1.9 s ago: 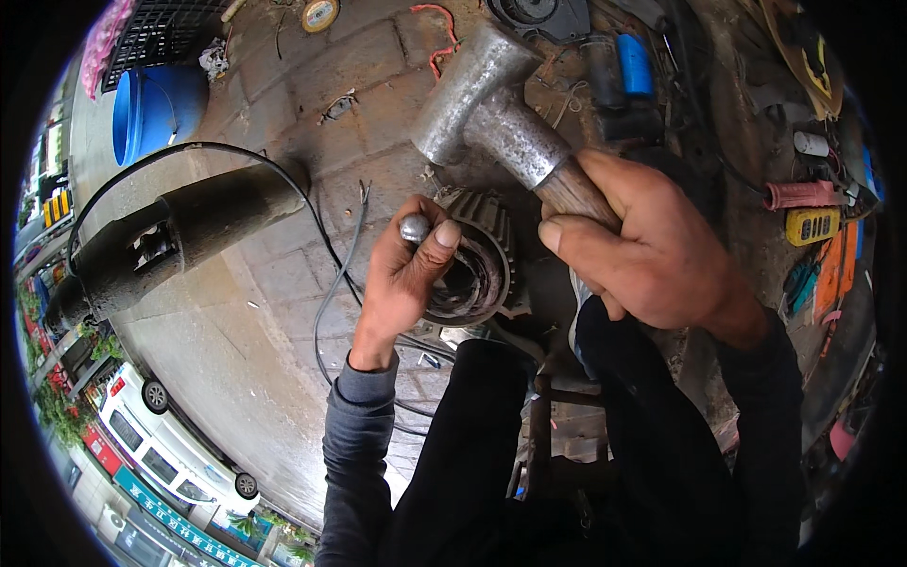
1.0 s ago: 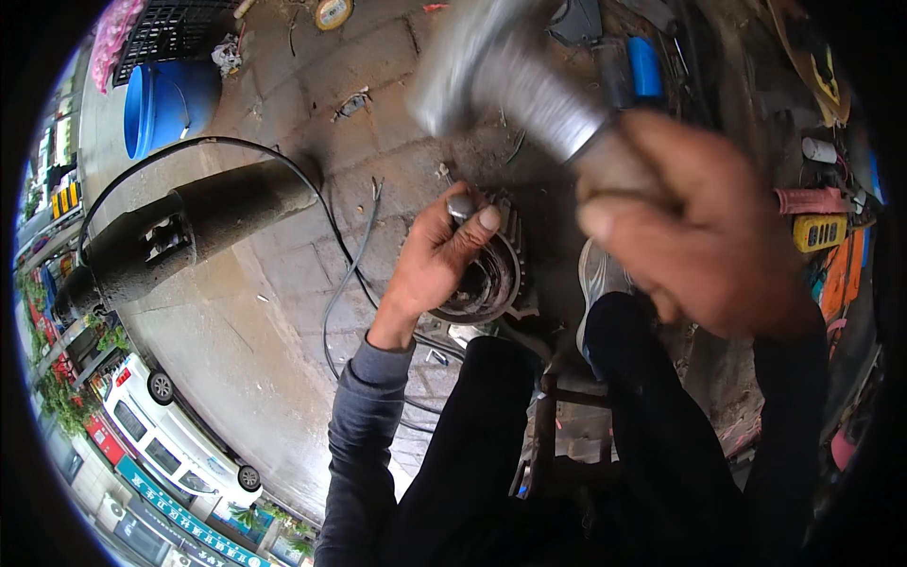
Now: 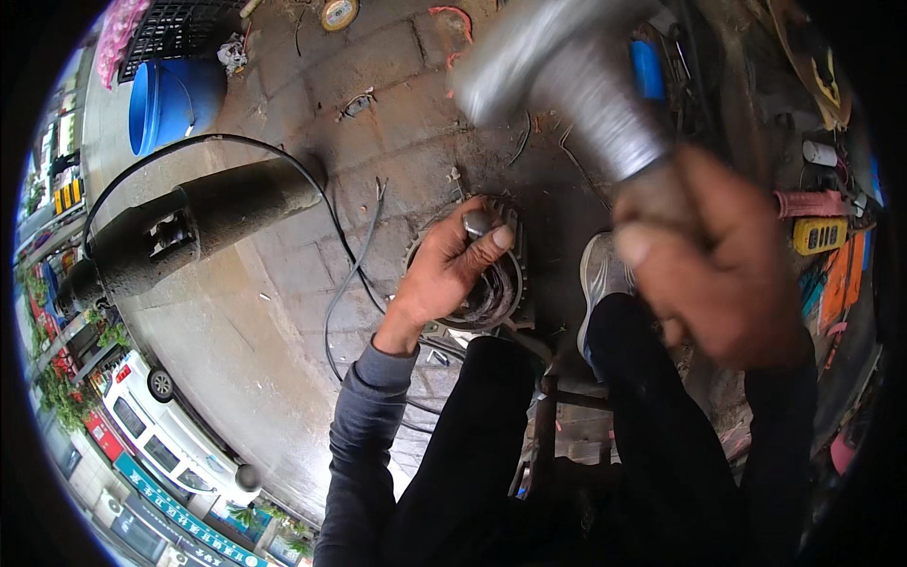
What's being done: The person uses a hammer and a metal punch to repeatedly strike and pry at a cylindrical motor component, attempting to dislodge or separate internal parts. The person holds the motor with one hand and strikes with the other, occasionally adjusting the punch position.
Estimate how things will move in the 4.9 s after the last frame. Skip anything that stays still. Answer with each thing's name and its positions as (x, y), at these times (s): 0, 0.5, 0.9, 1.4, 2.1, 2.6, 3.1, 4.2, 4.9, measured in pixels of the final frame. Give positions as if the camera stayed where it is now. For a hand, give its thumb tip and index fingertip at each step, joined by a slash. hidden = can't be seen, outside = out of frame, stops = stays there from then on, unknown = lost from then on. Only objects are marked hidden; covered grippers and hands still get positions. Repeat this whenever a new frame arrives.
steel hammer with wooden handle: (602, 111) (611, 125) (545, 189) (554, 177) (547, 212) (564, 234) (586, 219) (596, 226) (596, 226)
steel punch: (478, 224) (478, 227) (478, 229) (475, 227) (417, 278) (378, 274) (328, 337) (434, 298) (442, 293)
dark bundle of copper windings: hidden hidden hidden hidden (478, 271) (478, 271) (478, 271) (423, 269) (429, 265)
left hand: (508, 234)/(495, 239) (509, 241)/(498, 239) (510, 241)/(505, 233) (507, 240)/(495, 248) (454, 283)/(441, 285) (408, 272)/(403, 281) (383, 305)/(366, 306) (435, 293)/(418, 265) (442, 289)/(430, 259)
right hand: (630, 243)/(624, 227) (623, 246)/(624, 235) (587, 272)/(596, 260) (588, 266)/(606, 261) (574, 286)/(579, 279) (583, 299)/(607, 299) (589, 253)/(603, 262) (482, 271)/(478, 263) (481, 272)/(473, 262)

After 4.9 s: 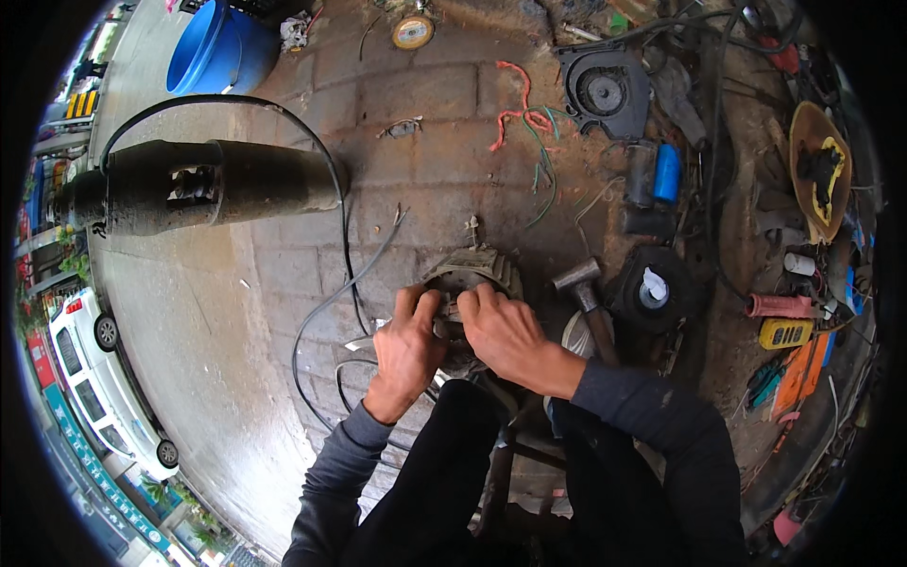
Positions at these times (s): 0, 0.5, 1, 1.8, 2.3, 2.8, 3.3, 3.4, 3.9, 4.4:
steel punch: (439, 329) (427, 328) (407, 344) (369, 313) (387, 318) (358, 304) (378, 309) (366, 320) (355, 327) (356, 317)
dark bundle of copper windings: (449, 301) (446, 308) (439, 331) (398, 318) (423, 317) (396, 316) (388, 328) (375, 335) (362, 315) (367, 306)
reddish strand bundle of copper windings: hidden hidden hidden hidden hidden hidden hidden hidden (453, 315) (479, 334)
left hand: (439, 325)/(437, 294) (437, 331)/(430, 297) (422, 341)/(417, 308) (414, 316)/(408, 300) (397, 319)/(396, 285) (386, 301)/(372, 270) (403, 311)/(394, 299) (395, 316)/(385, 304) (383, 310)/(384, 305) (381, 303)/(383, 297)
right hand: (479, 318)/(476, 307) (471, 319)/(471, 307) (445, 360)/(457, 310) (486, 336)/(485, 316) (462, 334)/(462, 313) (452, 367)/(462, 324) (472, 356)/(475, 342) (462, 358)/(467, 343) (467, 348)/(477, 331) (499, 332)/(503, 316)

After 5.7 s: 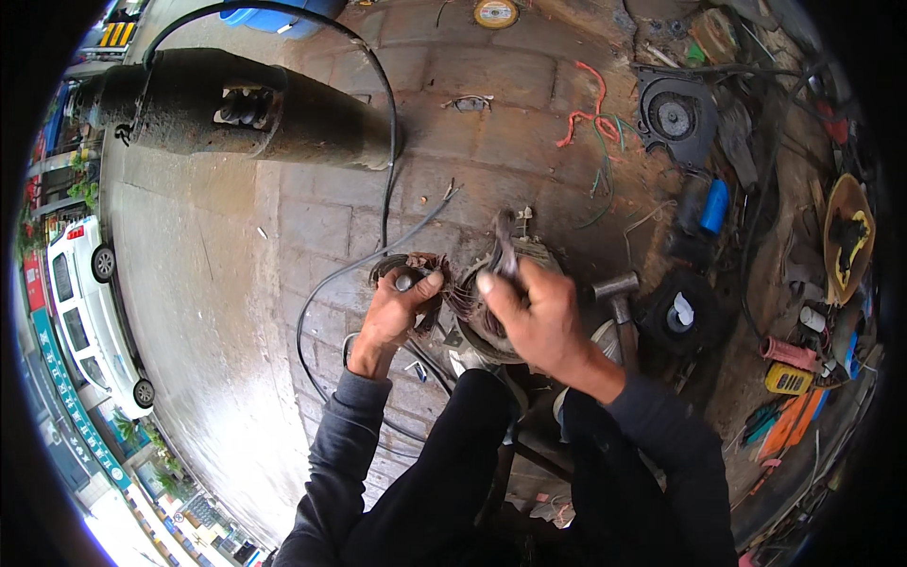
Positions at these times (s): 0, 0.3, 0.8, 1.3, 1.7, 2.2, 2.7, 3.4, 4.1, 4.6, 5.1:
steel punch: (404, 282) (407, 261) (413, 214) (444, 214) (443, 217) (433, 230) (385, 252) (416, 328) (469, 305) stops
dark bundle of copper windings: (418, 269) (403, 259) (398, 202) (453, 188) (455, 189) (474, 214) stops
reddish strand bundle of copper windings: (485, 276) (474, 255) (484, 232) (469, 250) (480, 261) stops
left hand: (438, 272)/(431, 266) (445, 257)/(436, 246) (445, 214)/(442, 209) (473, 212)/(465, 220) (472, 212)/(442, 211) (457, 225)/(443, 215) (403, 227)/(402, 218) (441, 302)/(448, 318) (505, 288)/(499, 298) (509, 287)/(506, 298) (513, 289)/(507, 302)
right hand: (482, 281)/(511, 293) (472, 189)/(486, 217) (488, 161)/(491, 184) (491, 209)/(492, 212) (544, 286)/(539, 275) (560, 336)/(538, 308) (548, 362)/(551, 342) (561, 342)/(557, 317) (622, 323)/(636, 306) stops

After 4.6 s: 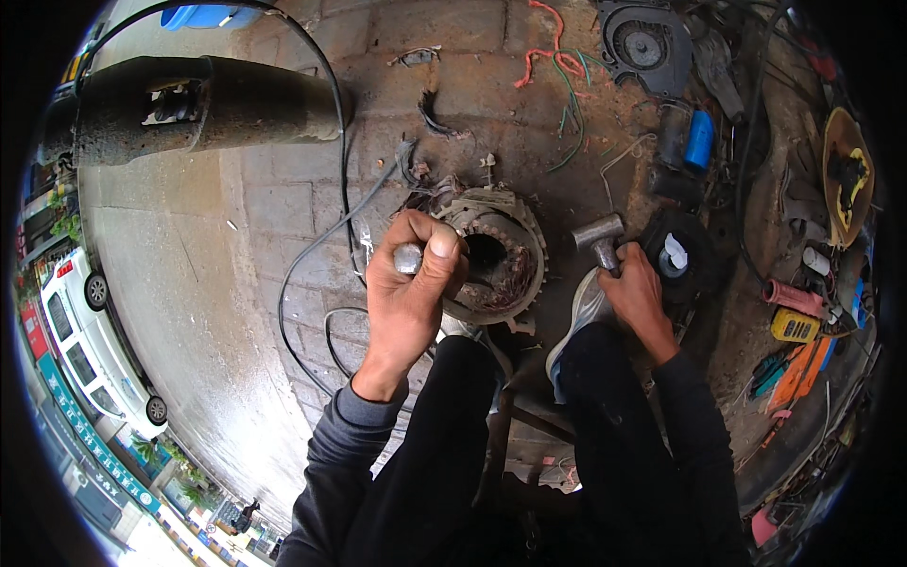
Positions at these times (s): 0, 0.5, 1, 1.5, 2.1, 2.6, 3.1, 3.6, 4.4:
steel hammer with wooden handle: (605, 252) (605, 252) (605, 251) (607, 249) (519, 252) (517, 193) (549, 126) (557, 172) (561, 217)
steel punch: (410, 259) (411, 261) (421, 255) (446, 260) (465, 245) (479, 235) (484, 230) (489, 238) (433, 253)
left hand: (445, 236)/(448, 251) (452, 239)/(452, 255) (463, 233)/(457, 252) (495, 245)/(493, 269) (506, 243)/(510, 242) (515, 228)/(517, 246) (524, 227)/(523, 250) (529, 234)/(529, 244) (473, 227)/(483, 258)
right hand: (603, 273)/(622, 254) (604, 273)/(621, 253) (605, 268)/(620, 252) (598, 261)/(596, 270) (542, 307)/(580, 273) (552, 258)/(587, 235) (559, 238)/(579, 214) (566, 263)/(592, 249) (571, 274)/(592, 255)

